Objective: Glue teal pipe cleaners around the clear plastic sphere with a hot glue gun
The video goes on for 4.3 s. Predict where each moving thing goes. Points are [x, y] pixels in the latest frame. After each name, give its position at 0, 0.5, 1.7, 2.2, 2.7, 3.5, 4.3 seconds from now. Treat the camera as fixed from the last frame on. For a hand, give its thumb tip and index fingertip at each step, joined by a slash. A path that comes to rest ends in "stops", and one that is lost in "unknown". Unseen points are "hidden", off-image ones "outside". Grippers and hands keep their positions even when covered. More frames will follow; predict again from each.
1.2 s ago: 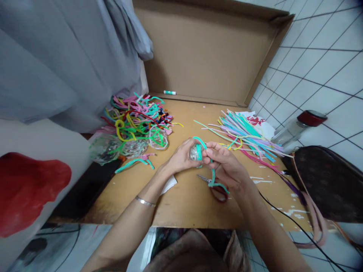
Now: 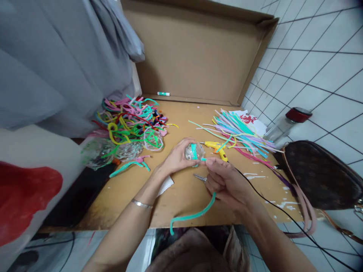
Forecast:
clear plastic sphere: [194, 153] [194, 153] [187, 148] stops
long teal pipe cleaner: [204, 211] [197, 200] [192, 181] stops
bundle of straight pastel pipe cleaners: [239, 131] [239, 131] [239, 131] [238, 132] [237, 129] [233, 125] [219, 123]
left hand: [190, 162]/[188, 145] [188, 162]/[188, 145] [185, 154]/[179, 139] stops
right hand: [198, 163]/[201, 169] [194, 155]/[193, 160] [199, 147]/[192, 143] [221, 138]/[222, 139] [228, 136]/[233, 137] [223, 139]/[236, 126] [211, 130]/[211, 123]

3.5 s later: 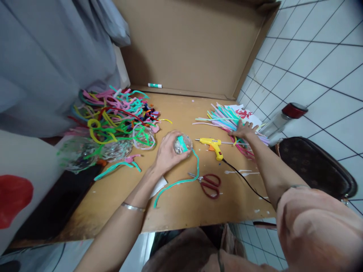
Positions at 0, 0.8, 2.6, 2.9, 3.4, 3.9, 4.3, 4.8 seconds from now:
yellow hot glue gun: [213, 144] [213, 144] hidden [231, 122] [221, 135] [215, 138] stops
bundle of straight pastel pipe cleaners: [229, 121] [215, 119] stops
left hand: [180, 152]/[174, 137] [179, 152]/[172, 137] [185, 148]/[178, 134] [185, 150]/[179, 135] [188, 153]/[183, 137] stops
right hand: [218, 135]/[231, 122] [206, 125]/[206, 118] unknown

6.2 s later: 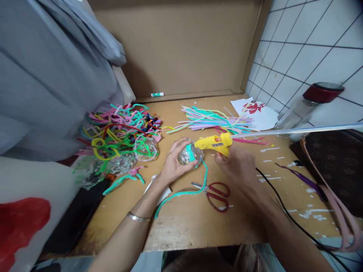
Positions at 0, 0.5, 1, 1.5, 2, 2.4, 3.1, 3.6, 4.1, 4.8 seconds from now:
clear plastic sphere: [190, 154] [191, 154] [191, 155] [190, 154] [190, 155] [191, 155] [190, 155] [190, 155] [191, 153] [187, 147]
yellow hot glue gun: [216, 142] [216, 142] [218, 142] [216, 143] [217, 143] [217, 142] [216, 143] [216, 142] [219, 144] [222, 147]
left hand: [188, 162]/[183, 143] [188, 162]/[184, 143] [188, 163]/[184, 144] [188, 163]/[184, 144] [188, 163]/[185, 144] [188, 164]/[184, 144] [189, 164]/[185, 144] [188, 163]/[185, 144] [187, 161]/[182, 143] [184, 154]/[176, 138]

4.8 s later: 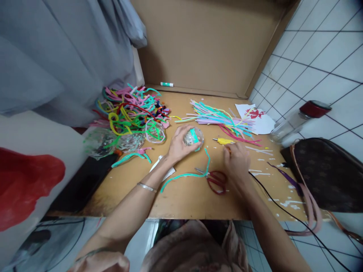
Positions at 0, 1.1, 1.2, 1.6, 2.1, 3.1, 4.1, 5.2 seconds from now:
clear plastic sphere: [193, 138] [198, 146] stops
long teal pipe cleaner: [193, 175] [205, 184] [204, 184] [199, 180] [196, 177] [193, 182] [197, 183] [198, 182]
left hand: [189, 144]/[184, 129] [193, 154]/[192, 138] [194, 155]/[193, 139] [194, 156]/[194, 140] [194, 156]/[194, 139] [195, 155]/[195, 139] [195, 155]/[193, 141] [195, 155]/[193, 142]
right hand: [216, 149]/[216, 148] [205, 146]/[204, 149] [205, 146]/[205, 151] [203, 147]/[198, 151] [201, 146]/[198, 153] [197, 149]/[193, 150] [199, 151]/[192, 145] [201, 150]/[192, 150]

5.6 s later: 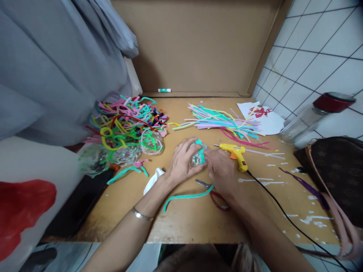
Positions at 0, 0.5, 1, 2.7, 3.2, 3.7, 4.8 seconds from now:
long teal pipe cleaner: [200, 196] [200, 194] [200, 192] [173, 182] [170, 179] [170, 173] [168, 170]
yellow hot glue gun: [235, 151] [235, 151] [235, 151] [235, 151] [235, 151] [235, 151] [230, 135]
left hand: [196, 165]/[193, 149] [196, 165]/[194, 149] [196, 172]/[194, 147] [192, 167]/[188, 143] [190, 166]/[184, 142] [189, 163]/[182, 140] [188, 162]/[180, 140]

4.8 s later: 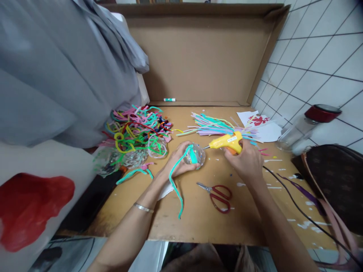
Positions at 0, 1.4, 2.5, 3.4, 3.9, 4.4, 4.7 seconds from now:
yellow hot glue gun: [228, 141] [218, 142] [218, 143] [218, 142] [219, 142] [219, 141] [223, 140]
right hand: [218, 150]/[228, 145] [213, 150]/[217, 149] stops

